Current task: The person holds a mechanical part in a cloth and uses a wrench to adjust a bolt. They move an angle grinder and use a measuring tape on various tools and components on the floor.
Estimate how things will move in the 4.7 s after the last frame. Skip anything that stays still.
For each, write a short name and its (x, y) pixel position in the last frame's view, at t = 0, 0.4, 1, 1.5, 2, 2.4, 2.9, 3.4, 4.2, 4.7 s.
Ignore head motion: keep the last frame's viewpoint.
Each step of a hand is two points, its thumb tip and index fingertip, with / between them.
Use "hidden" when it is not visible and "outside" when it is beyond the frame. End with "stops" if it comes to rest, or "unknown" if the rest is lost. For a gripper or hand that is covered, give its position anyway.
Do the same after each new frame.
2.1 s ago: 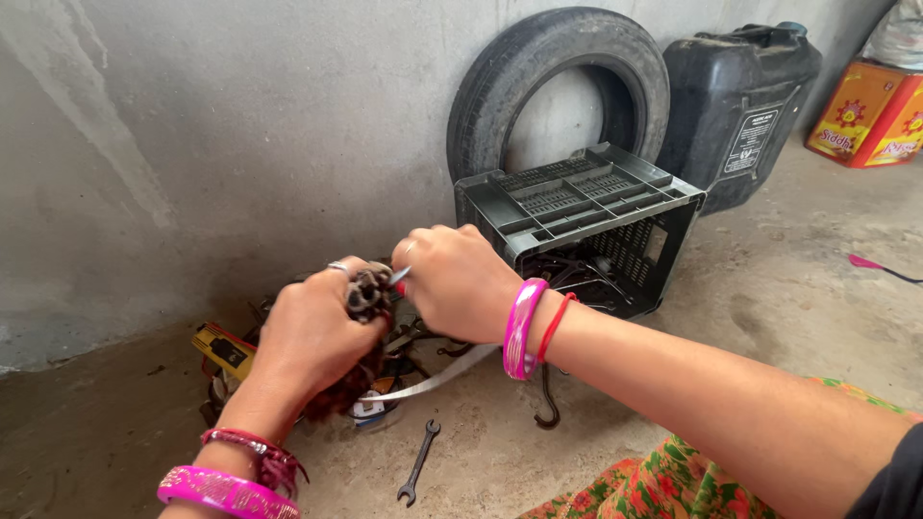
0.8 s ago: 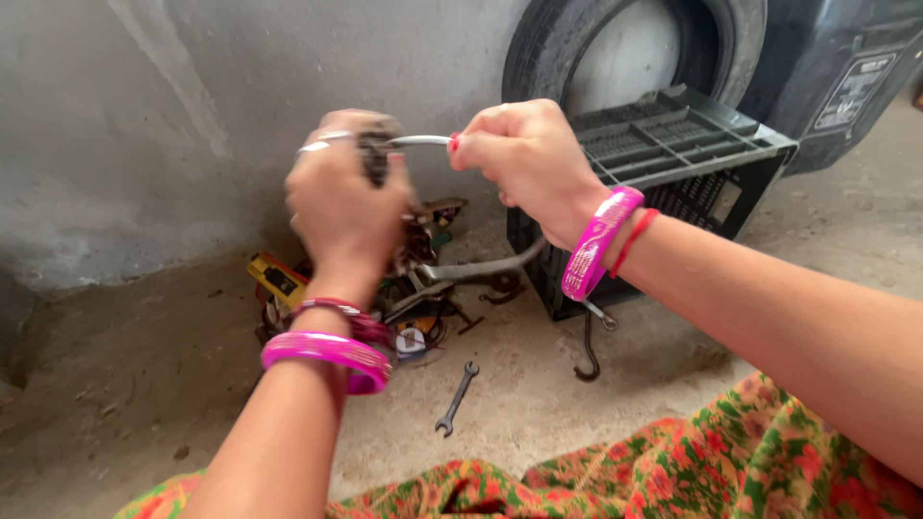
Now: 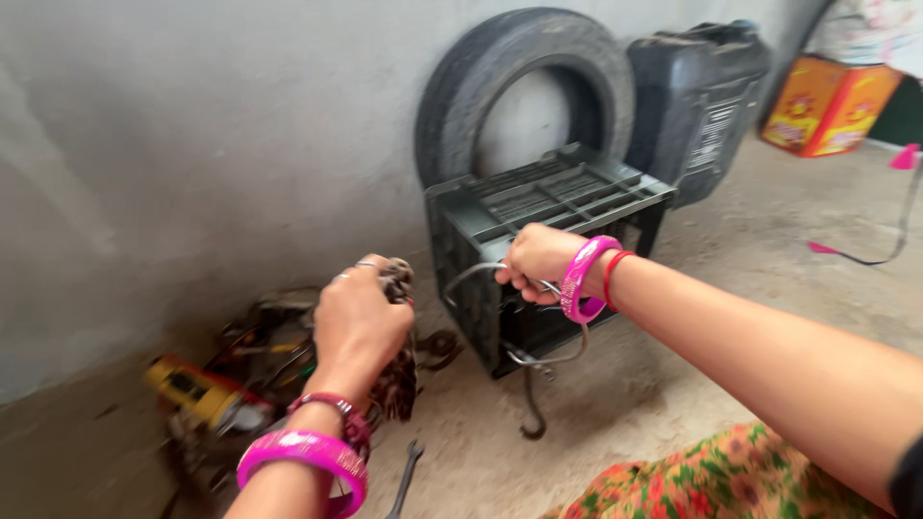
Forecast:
leopard-print cloth: (395, 346) (495, 321) (496, 332) (399, 413) (378, 487) (362, 476) (318, 326) (349, 283) (313, 307) (284, 346)
curved metal handle: (537, 285) (595, 306) (530, 300) (512, 328) (512, 328) (512, 328) hidden hidden hidden hidden
open-ended steel wrench: (404, 484) (404, 484) (404, 484) (404, 484) (404, 481) (402, 486) (333, 288) (365, 269) (335, 316) (291, 311)
left hand: (396, 294)/(391, 262) (504, 278)/(490, 260) (503, 292)/(487, 273) (403, 376)/(389, 361) (369, 454)/(352, 437) (355, 439)/(342, 421) (313, 281)/(252, 243) (341, 304)/(303, 224) (310, 317)/(285, 264) (222, 274)/(212, 256)
right hand: (516, 272)/(508, 280) (574, 294)/(563, 291) (544, 278)/(543, 275) (494, 380)/(488, 387) (433, 476)/(415, 465) (429, 469)/(425, 470) (356, 273)/(357, 269) (369, 269)/(359, 247) (351, 303)/(326, 288) (357, 312)/(346, 302)

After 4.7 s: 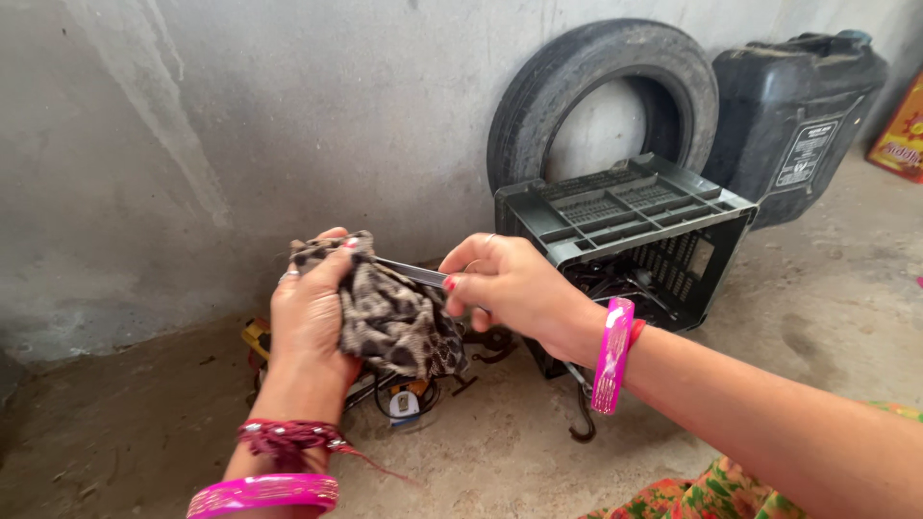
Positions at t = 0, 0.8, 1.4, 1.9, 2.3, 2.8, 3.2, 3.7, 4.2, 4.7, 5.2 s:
leopard-print cloth: (387, 310) (386, 302) (394, 270) (399, 296) (388, 276) (392, 276) (395, 261) (379, 252) (393, 248) (405, 249) (407, 244)
open-ended steel wrench: (415, 272) (407, 276) (406, 258) (406, 279) (407, 274) (403, 265) (414, 263) (432, 251) (423, 257) (436, 279) (439, 275)
left hand: (347, 246)/(339, 231) (365, 243)/(354, 225) (377, 254)/(365, 212) (378, 261)/(370, 248) (383, 259)/(372, 242) (377, 247)/(352, 226) (389, 279)/(347, 206) (379, 243)/(328, 230) (408, 246)/(366, 214) (413, 240)/(377, 214) (417, 241)/(378, 211)
right hand: (450, 286)/(440, 277) (446, 280)/(441, 293) (454, 271)/(450, 291) (446, 293)/(444, 304) (445, 283)/(441, 297) (441, 277)/(434, 292) (444, 274)/(439, 288) (455, 259)/(448, 273) (453, 263)/(447, 278) (448, 253)/(446, 269) (449, 252)/(447, 268)

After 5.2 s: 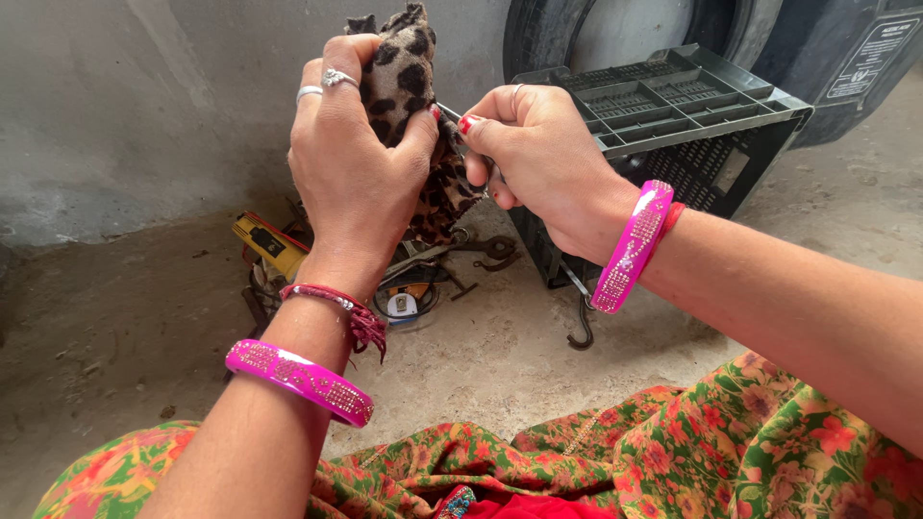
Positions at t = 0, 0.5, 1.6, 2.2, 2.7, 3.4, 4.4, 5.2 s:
leopard-print cloth: (411, 104) (415, 105) (395, 128) (398, 101) (369, 116) (386, 110) (383, 129) (429, 110)
open-ended steel wrench: (453, 117) (454, 117) (444, 112) (452, 149) (436, 147) (458, 160) (447, 146) (450, 94)
left hand: (423, 102)/(376, 52) (432, 104)/(387, 52) (344, 81)/(287, 62) (429, 102)/(370, 36) (338, 59)/(315, 46) (419, 88)/(311, 14) (379, 91)/(337, 35) (461, 95)/(443, 64)
right hand: (463, 121)/(459, 142) (467, 120)/(461, 140) (464, 130)/(451, 141) (456, 167)/(432, 140) (450, 166)/(416, 140) (443, 135)/(430, 145) (460, 150)/(430, 159) (451, 133)/(438, 137)

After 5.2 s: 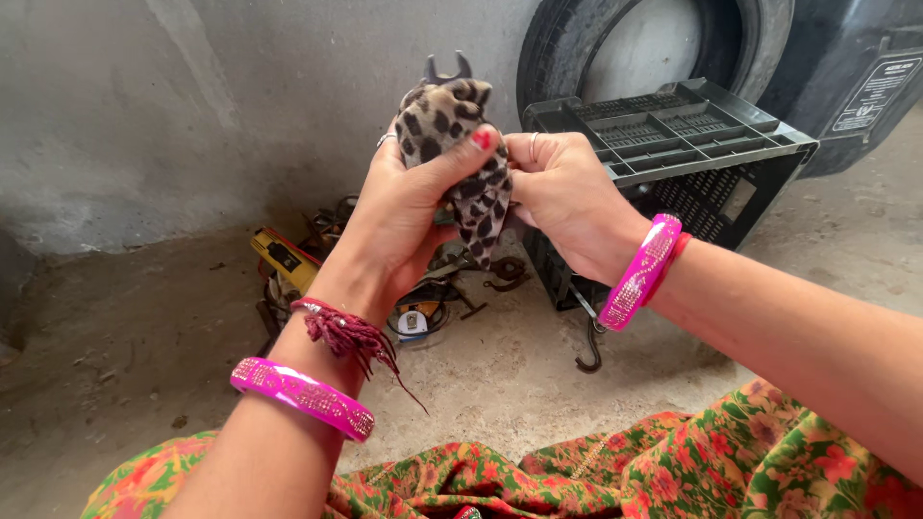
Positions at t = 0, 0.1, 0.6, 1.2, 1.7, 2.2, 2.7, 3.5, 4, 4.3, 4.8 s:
leopard-print cloth: (454, 151) (452, 151) (464, 169) (450, 165) (357, 149) (359, 144) (464, 176) (442, 151) (409, 160) (378, 142) (376, 147)
open-ended steel wrench: (473, 137) (468, 140) (484, 132) (508, 144) (459, 174) (467, 202) (501, 200) (493, 171) (477, 186) (454, 181) (454, 173)
left hand: (485, 140)/(467, 110) (484, 143)/(461, 106) (490, 189)/(461, 135) (474, 194)/(446, 135) (392, 160)/(339, 114) (392, 159)/(341, 109) (482, 206)/(452, 123) (463, 162)/(426, 106) (424, 144)/(385, 110) (380, 125)/(342, 88) (378, 129)/(336, 95)
right hand: (472, 172)/(460, 174) (472, 186)/(461, 192) (506, 146)/(484, 139) (546, 102)/(536, 103) (551, 151)/(517, 149) (527, 198)/(481, 197) (504, 199)/(484, 187) (505, 189)/(477, 167) (493, 176)/(465, 173) (481, 182)/(460, 208) (487, 206)/(483, 192)

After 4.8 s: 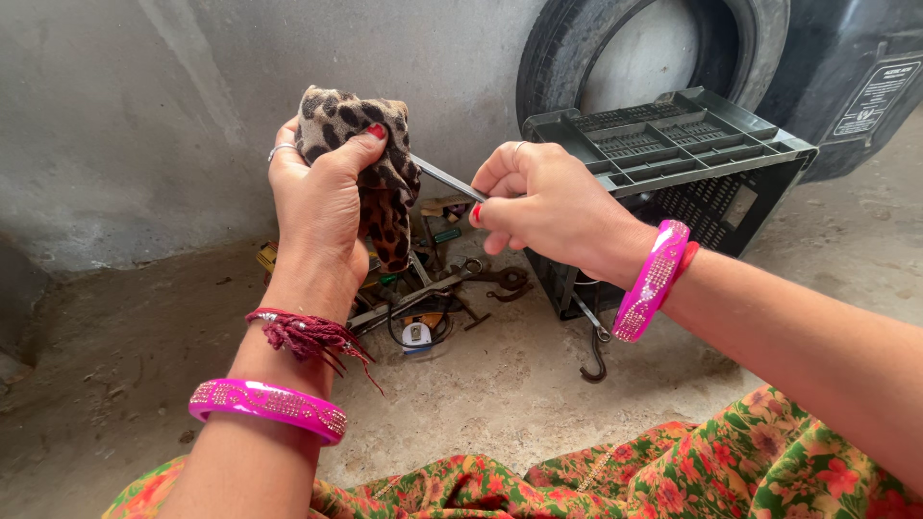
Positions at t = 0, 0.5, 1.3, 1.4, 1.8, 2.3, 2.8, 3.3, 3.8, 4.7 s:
leopard-print cloth: (372, 156) (388, 157) (398, 181) (410, 181) (380, 162) (386, 149) (376, 148) (371, 153) (413, 171) (393, 151)
open-ended steel wrench: (450, 180) (460, 173) (450, 164) (451, 168) (434, 172) (444, 173) (436, 176) (431, 180) (458, 177) (441, 178)
left hand: (373, 138)/(331, 105) (402, 152)/(355, 100) (384, 147)/(329, 136) (409, 143)/(348, 132) (396, 152)/(337, 119) (403, 164)/(362, 107) (401, 158)/(352, 110) (398, 158)/(347, 114) (438, 159)/(400, 117) (422, 142)/(370, 118)
right hand: (483, 213)/(479, 198) (498, 174)/(478, 184) (478, 173)/(466, 186) (474, 180)/(461, 188) (461, 200)/(440, 193) (471, 190)/(448, 187) (467, 193)/(441, 191) (466, 202)/(439, 196) (479, 187)/(455, 185) (480, 158)/(457, 179)

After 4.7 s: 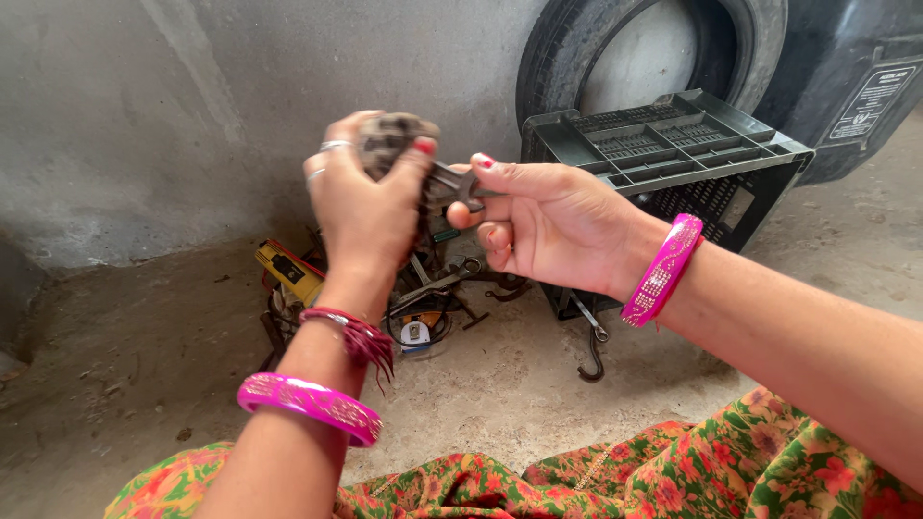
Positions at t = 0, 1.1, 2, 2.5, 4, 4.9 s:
leopard-print cloth: (397, 151) (353, 149) (431, 173) (410, 152) (392, 156) (495, 205)
open-ended steel wrench: (444, 179) (423, 147) (476, 163) (458, 169) (445, 167) (532, 203)
left hand: (425, 142)/(374, 119) (349, 99)/(327, 83) (463, 158)/(424, 130) (449, 150)/(403, 116) (426, 148)/(368, 127) (521, 213)/(482, 178)
right hand: (483, 159)/(461, 179) (482, 188)/(456, 164) (494, 169)/(480, 166) (474, 177)/(466, 163) (478, 171)/(470, 149) (543, 211)/(531, 207)

